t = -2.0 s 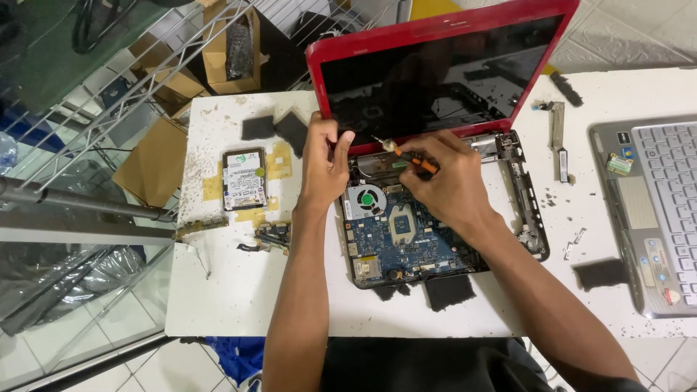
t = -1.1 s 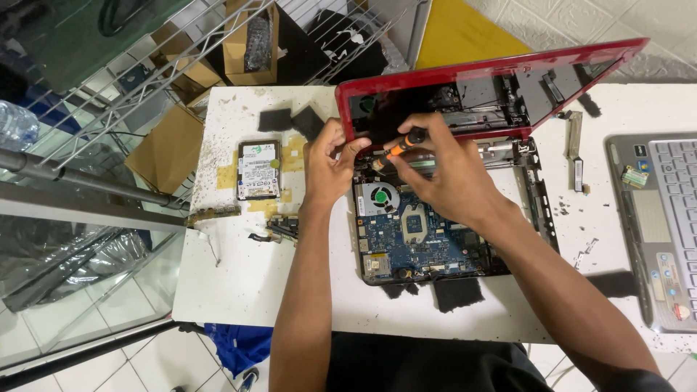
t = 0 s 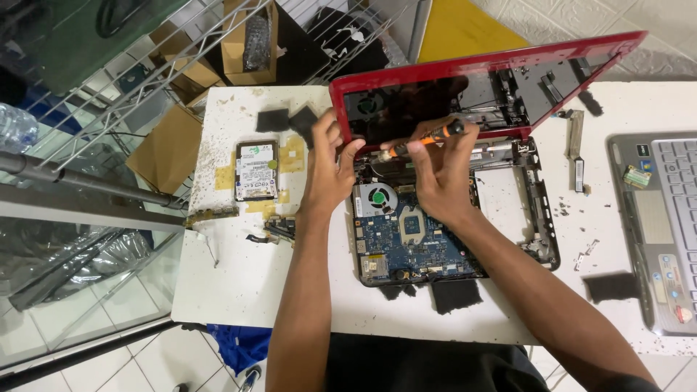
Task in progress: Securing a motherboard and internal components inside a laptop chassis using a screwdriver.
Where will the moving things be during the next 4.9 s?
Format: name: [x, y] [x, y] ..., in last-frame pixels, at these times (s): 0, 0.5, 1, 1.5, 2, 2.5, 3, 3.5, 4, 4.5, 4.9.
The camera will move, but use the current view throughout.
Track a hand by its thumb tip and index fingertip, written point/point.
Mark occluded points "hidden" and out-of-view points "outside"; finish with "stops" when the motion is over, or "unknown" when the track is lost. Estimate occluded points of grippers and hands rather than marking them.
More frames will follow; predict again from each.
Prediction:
orange and black screwdriver: [419, 140] [402, 151] [399, 153] [425, 143] [426, 146] [423, 146] [422, 147] [421, 148] [395, 152] [382, 151] [377, 154]
left hand: [362, 138]/[344, 109] [355, 141]/[351, 134] [356, 146]/[349, 142] [375, 163]/[366, 152] [365, 155]/[368, 152] [366, 157]/[371, 155] [367, 157]/[371, 156] [368, 160]/[371, 156] [352, 171]/[343, 158] [350, 171]/[343, 137] [353, 171]/[346, 136]
right hand: [422, 136]/[436, 126] [394, 152]/[412, 142] [389, 151]/[406, 141] [426, 134]/[446, 126] [423, 139]/[444, 131] [423, 140]/[442, 133] [417, 143]/[439, 134] [407, 146]/[433, 135] [381, 154]/[394, 142] [374, 157]/[384, 143] [369, 159]/[380, 144]

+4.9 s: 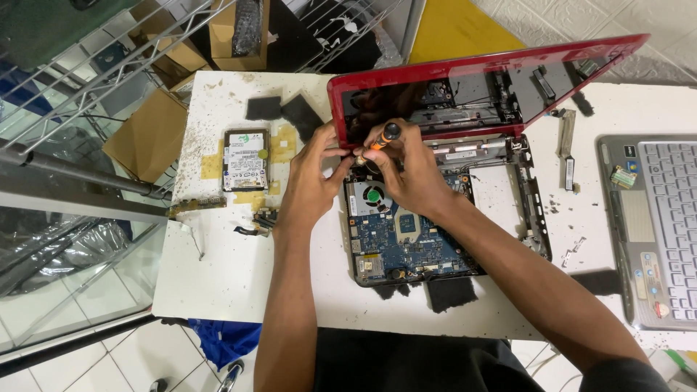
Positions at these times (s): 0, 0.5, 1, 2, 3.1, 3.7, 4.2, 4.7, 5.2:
orange and black screwdriver: [377, 145] [374, 145] [381, 142] [415, 136] [398, 145] [381, 144] stops
left hand: [350, 163]/[344, 125] [350, 165]/[343, 125] [349, 164]/[344, 123] [359, 156]/[358, 154] [357, 162]/[356, 159] [346, 165]/[359, 150] stops
right hand: [368, 151]/[380, 135] [368, 149]/[376, 133] [374, 145]/[384, 130] [405, 135]/[426, 122] [387, 148]/[404, 134] [373, 148]/[381, 137] [368, 148]/[375, 136] stops

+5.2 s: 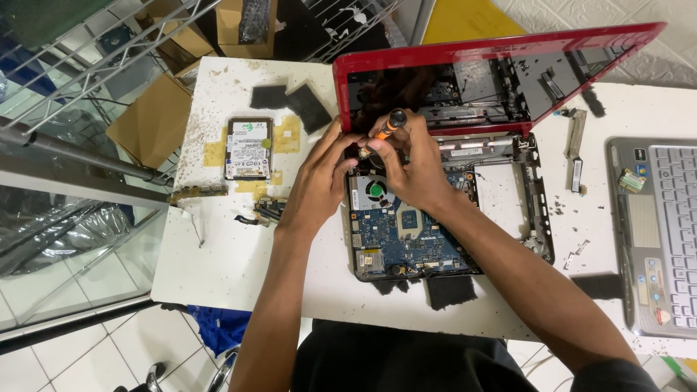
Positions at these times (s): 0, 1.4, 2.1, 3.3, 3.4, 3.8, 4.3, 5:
orange and black screwdriver: [382, 134] [366, 140] hidden hidden hidden hidden hidden hidden
left hand: [357, 161]/[360, 139] [354, 162]/[360, 140] [352, 162]/[355, 129] [350, 168]/[348, 125] [351, 169]/[355, 133] [342, 155]/[361, 131] [345, 153]/[360, 124] [347, 164]/[360, 131]
right hand: [374, 137]/[381, 124] [380, 139]/[360, 133] [394, 135]/[370, 139] [385, 145]/[367, 145] [387, 143]/[369, 144] [383, 146]/[362, 146] [370, 145]/[364, 153] [384, 142]/[371, 149]

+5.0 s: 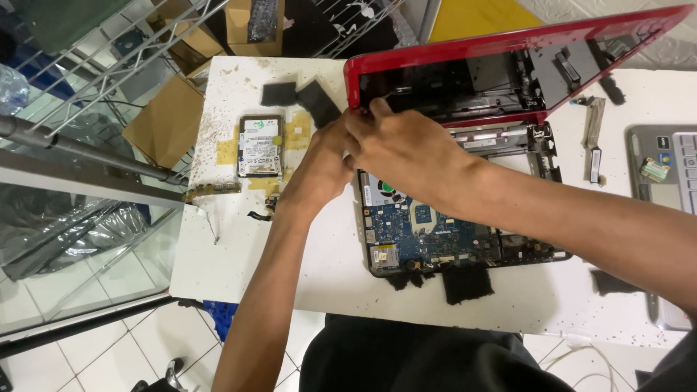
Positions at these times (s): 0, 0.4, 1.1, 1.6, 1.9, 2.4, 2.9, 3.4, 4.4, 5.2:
red laptop with exposed motherboard: [452, 140] [455, 137] [462, 137] [456, 138] [452, 140] [450, 141] [451, 140] [455, 140] [460, 147] [469, 138]
left hand: [361, 158]/[374, 124] [370, 156]/[386, 127] [384, 162]/[408, 133] [364, 155]/[381, 123] [358, 152]/[373, 117] [356, 157]/[370, 119] [361, 154]/[378, 116] [353, 159]/[367, 114] [368, 149]/[377, 126] [371, 122]/[383, 105]
right hand: [398, 134]/[385, 142] [391, 143]/[379, 150] [383, 145]/[383, 147] [385, 145]/[385, 154] [382, 145]/[386, 152] [386, 141]/[387, 151] [380, 141]/[371, 144] [386, 139]/[377, 142] [417, 136]/[407, 141] [515, 237]/[511, 234]

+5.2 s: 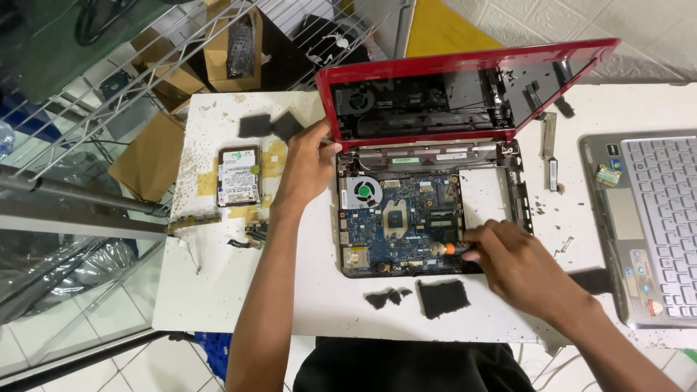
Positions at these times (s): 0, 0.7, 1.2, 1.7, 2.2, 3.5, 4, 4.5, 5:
orange and black screwdriver: [457, 248] [477, 263] [476, 265] [466, 283] [451, 283] [476, 214] [461, 206] [484, 178] [493, 177]
red laptop with exposed motherboard: [426, 158] [429, 156] [448, 156] [443, 155] [432, 159] stops
left hand: [334, 148]/[344, 133] [352, 171]/[342, 155] [375, 128]/[368, 112] [329, 101]/[332, 128] [338, 113]/[342, 135] [373, 190]/[342, 131] [378, 186]/[340, 131] [378, 185]/[338, 131] [377, 188]/[343, 138]
right hand: [476, 248]/[472, 245] [484, 272]/[481, 258] [488, 274]/[485, 266] [459, 295]/[461, 248] [461, 284]/[451, 247] [463, 223]/[482, 219] [454, 224]/[473, 223] [484, 179]/[478, 161] [493, 168]/[500, 168]

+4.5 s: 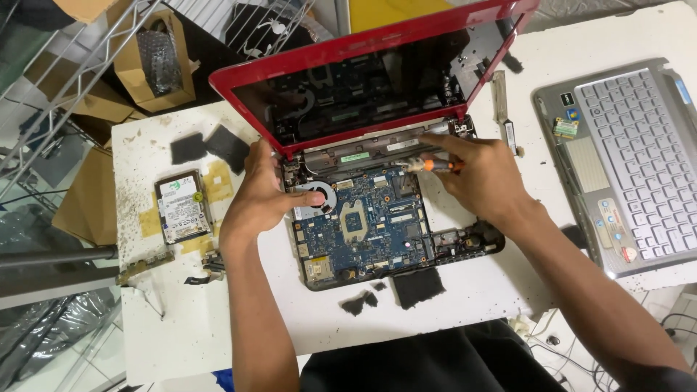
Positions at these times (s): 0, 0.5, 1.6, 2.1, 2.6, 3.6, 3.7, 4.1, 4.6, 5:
orange and black screwdriver: [432, 164] [443, 160] [460, 154] [455, 161] [445, 171] [325, 172] [324, 168] [330, 167] [326, 170] [323, 180]
left hand: [321, 197]/[269, 144] [321, 200]/[275, 151] [393, 173]/[387, 184] [405, 200]/[389, 175] [373, 222]/[349, 196] [290, 186]/[305, 189] [296, 185]/[307, 186] [312, 181]/[311, 185] [295, 185]/[323, 183] [290, 195]/[302, 199]
right hand: [434, 165]/[422, 148] [442, 151]/[448, 150] [448, 148]/[453, 143] [443, 152]/[447, 146] [438, 162]/[439, 154] [333, 187]/[329, 174] [332, 185]/[329, 173] [343, 181]/[339, 166] stops

